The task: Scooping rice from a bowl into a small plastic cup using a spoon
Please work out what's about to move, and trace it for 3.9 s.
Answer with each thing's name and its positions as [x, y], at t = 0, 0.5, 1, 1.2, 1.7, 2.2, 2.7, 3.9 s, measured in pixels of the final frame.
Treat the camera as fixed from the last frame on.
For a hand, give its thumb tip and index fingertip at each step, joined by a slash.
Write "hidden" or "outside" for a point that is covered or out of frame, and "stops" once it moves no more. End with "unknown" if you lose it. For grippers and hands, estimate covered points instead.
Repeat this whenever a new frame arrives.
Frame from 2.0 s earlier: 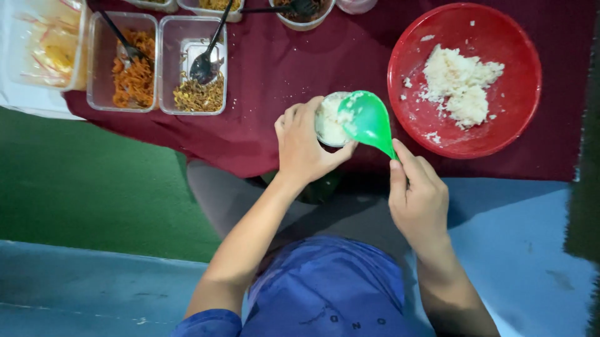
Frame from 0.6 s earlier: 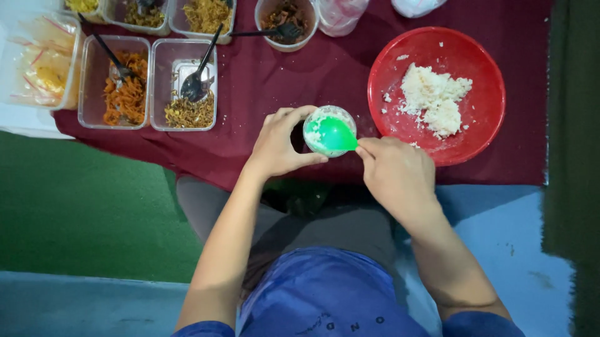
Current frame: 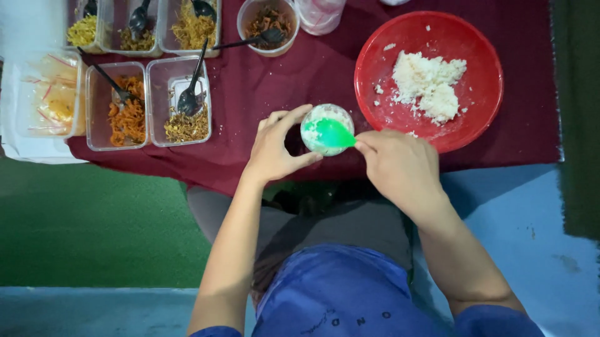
left hand: [319, 161]/[310, 106] [326, 165]/[316, 107] [323, 165]/[315, 109] [325, 164]/[317, 109] [323, 164]/[317, 109] [325, 163]/[318, 110] [323, 161]/[317, 107] [332, 165]/[315, 108]
right hand: [362, 145]/[355, 145] [363, 149]/[356, 149] [365, 152]/[358, 156] [368, 146]/[365, 155] [367, 145]/[364, 150] [367, 148]/[363, 152] [373, 147]/[367, 151] [360, 141]/[367, 164]

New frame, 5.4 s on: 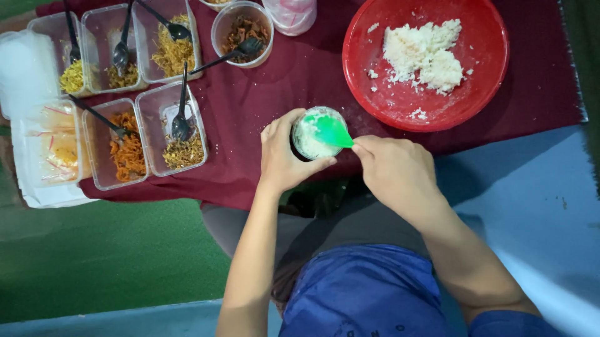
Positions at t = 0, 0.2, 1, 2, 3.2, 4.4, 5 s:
green plastic rice spoon: [336, 134] [333, 135] [331, 134] [327, 143] [329, 136] [325, 137] [328, 129]
right hand: [358, 143]/[354, 150] [358, 144]/[355, 152] [354, 143]/[357, 151] [357, 153]/[348, 154] [358, 152]/[352, 149] [352, 152]/[342, 147] [355, 144]/[348, 140]

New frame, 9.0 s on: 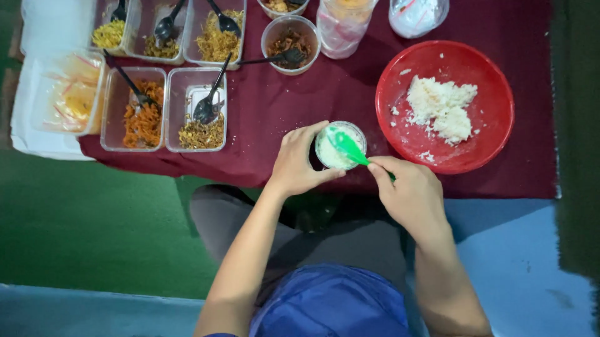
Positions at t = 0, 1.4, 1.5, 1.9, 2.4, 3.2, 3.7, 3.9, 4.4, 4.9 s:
left hand: [342, 177]/[327, 124] [346, 174]/[328, 121] [345, 174]/[328, 122] [352, 171]/[333, 120] stops
right hand: [375, 165]/[370, 161] [372, 167]/[371, 162] [376, 163]/[373, 163] [386, 160]/[381, 155] [383, 154]/[377, 148] [375, 164]/[370, 166] [376, 165]/[372, 174] [375, 160]/[372, 163] [377, 157]/[370, 158] [375, 160]/[366, 160]

